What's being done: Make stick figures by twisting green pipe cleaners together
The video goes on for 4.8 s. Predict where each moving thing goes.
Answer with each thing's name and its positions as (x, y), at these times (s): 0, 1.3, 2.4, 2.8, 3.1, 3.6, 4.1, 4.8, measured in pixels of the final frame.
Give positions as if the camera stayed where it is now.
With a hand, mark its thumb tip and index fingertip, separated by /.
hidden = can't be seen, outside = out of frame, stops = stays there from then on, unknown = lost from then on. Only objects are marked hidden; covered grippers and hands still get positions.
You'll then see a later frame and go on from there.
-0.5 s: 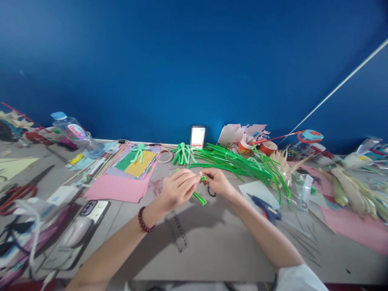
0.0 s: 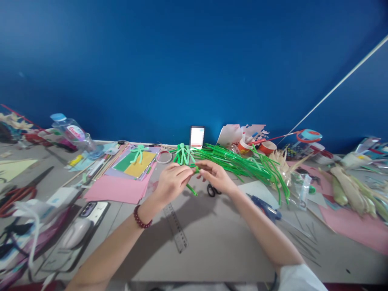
green pipe cleaner stick figure: (191, 179) (186, 167) (183, 166) (186, 160) (182, 163) (181, 163) (183, 163) (178, 171)
left hand: (191, 174)/(196, 173) (183, 162)/(190, 169) (177, 156)/(183, 163) (171, 160)/(186, 159) (182, 163)/(188, 158) (181, 161)/(182, 158) (182, 163)/(185, 159) (192, 170)/(192, 171)
right hand: (198, 172)/(194, 166) (205, 176)/(197, 169) (196, 176)/(188, 168) (202, 176)/(194, 163) (200, 178)/(192, 166) (193, 177)/(193, 164) (194, 172)/(194, 173) (197, 173)/(194, 172)

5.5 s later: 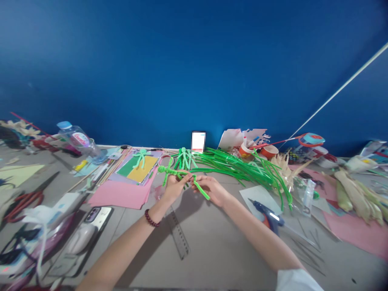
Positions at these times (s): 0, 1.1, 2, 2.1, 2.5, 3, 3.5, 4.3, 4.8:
green pipe cleaner stick figure: (179, 175) (180, 180) (184, 169) (187, 170) (190, 169) (194, 184) (195, 189) stops
left hand: (193, 175)/(191, 177) (191, 178)/(189, 179) (187, 173)/(188, 172) (189, 175)/(189, 172) (171, 168)/(171, 163) (197, 187)/(201, 186) (198, 191)/(202, 192) (194, 188)/(197, 188) (191, 188)/(195, 188)
right hand: (196, 182)/(193, 182) (199, 183)/(203, 185) (200, 176)/(205, 179) (204, 172)/(208, 175) (204, 170)/(210, 174) (202, 185)/(205, 189) (204, 187)/(202, 185) (200, 186)/(198, 186) (197, 188)/(196, 191)

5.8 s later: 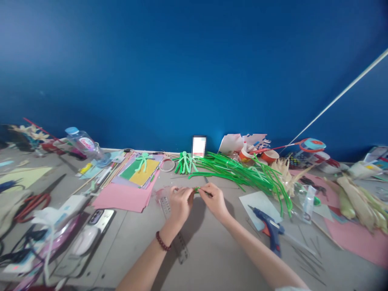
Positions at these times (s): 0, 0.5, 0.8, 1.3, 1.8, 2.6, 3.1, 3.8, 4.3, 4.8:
green pipe cleaner stick figure: (195, 191) (199, 185) (196, 188) (193, 190) (193, 189) (195, 202) (197, 193) (196, 208) (194, 196) (194, 191)
left hand: (192, 190)/(196, 192) (197, 193)/(201, 189) (198, 191)/(199, 193) (194, 192)/(196, 193) (196, 195)/(201, 191) (201, 192)/(199, 196) (194, 192)/(196, 193) (200, 197)/(202, 200) (198, 193)/(196, 198) (193, 195)/(195, 199)

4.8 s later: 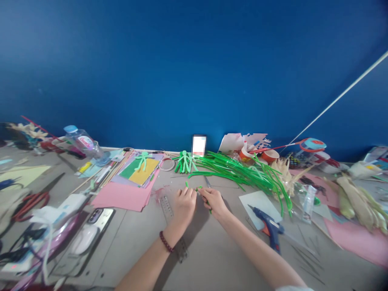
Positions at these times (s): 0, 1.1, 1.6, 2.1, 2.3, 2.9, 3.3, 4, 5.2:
green pipe cleaner stick figure: (194, 191) (197, 206) (199, 196) (197, 194) (201, 207) (196, 199) (191, 184) (193, 202) (189, 192)
left hand: (193, 194)/(195, 198) (200, 195)/(200, 199) (194, 192)/(195, 196) (197, 192)/(199, 194) (204, 199)/(205, 203) (199, 195)/(197, 198) (190, 190)/(192, 191) (190, 185)/(188, 174) (190, 190)/(192, 193)
right hand: (198, 189)/(200, 195) (201, 188)/(201, 194) (198, 188)/(200, 194) (201, 186)/(201, 191) (204, 196)/(203, 203) (199, 191)/(197, 193) (195, 187)/(194, 189) (200, 183)/(202, 189) (195, 186)/(196, 189)

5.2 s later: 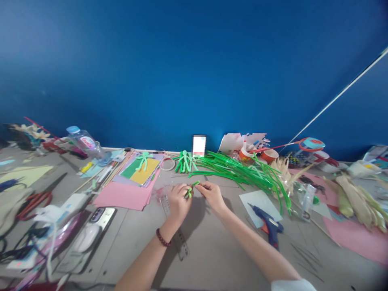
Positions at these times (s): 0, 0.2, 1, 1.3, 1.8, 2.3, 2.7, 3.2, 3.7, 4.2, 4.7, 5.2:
green pipe cleaner stick figure: (190, 191) (192, 192) (193, 196) (196, 193) (199, 188) (198, 203) (191, 199) (193, 185) (191, 196) (191, 201) (197, 191) (193, 197)
left hand: (190, 189)/(192, 192) (191, 191)/(194, 189) (197, 189)/(196, 192) (194, 189)/(194, 193) (196, 192)/(196, 194) (200, 194)/(201, 193) (198, 191)/(195, 194) (193, 191)/(194, 194) (181, 176)/(190, 179) (197, 191)/(198, 196) (193, 191)/(195, 194) (196, 188)/(199, 190)
right hand: (196, 185)/(196, 188) (196, 185)/(197, 189) (198, 185)/(199, 189) (197, 185)/(197, 190) (197, 185)/(198, 191) (199, 187)/(201, 195) (197, 187)/(198, 190) (199, 186)/(199, 192) (199, 183)/(204, 191) (198, 186)/(199, 193) (198, 184)/(202, 194) (198, 186)/(198, 191)

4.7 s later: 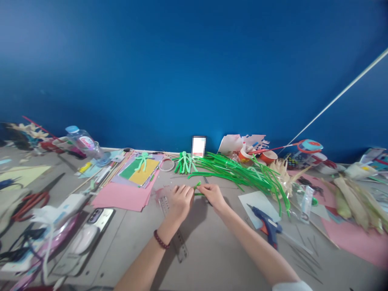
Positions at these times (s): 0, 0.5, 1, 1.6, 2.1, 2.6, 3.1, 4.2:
green pipe cleaner stick figure: (196, 192) (192, 198) (195, 194) (197, 192) (195, 209) (192, 195) (193, 193) (197, 194)

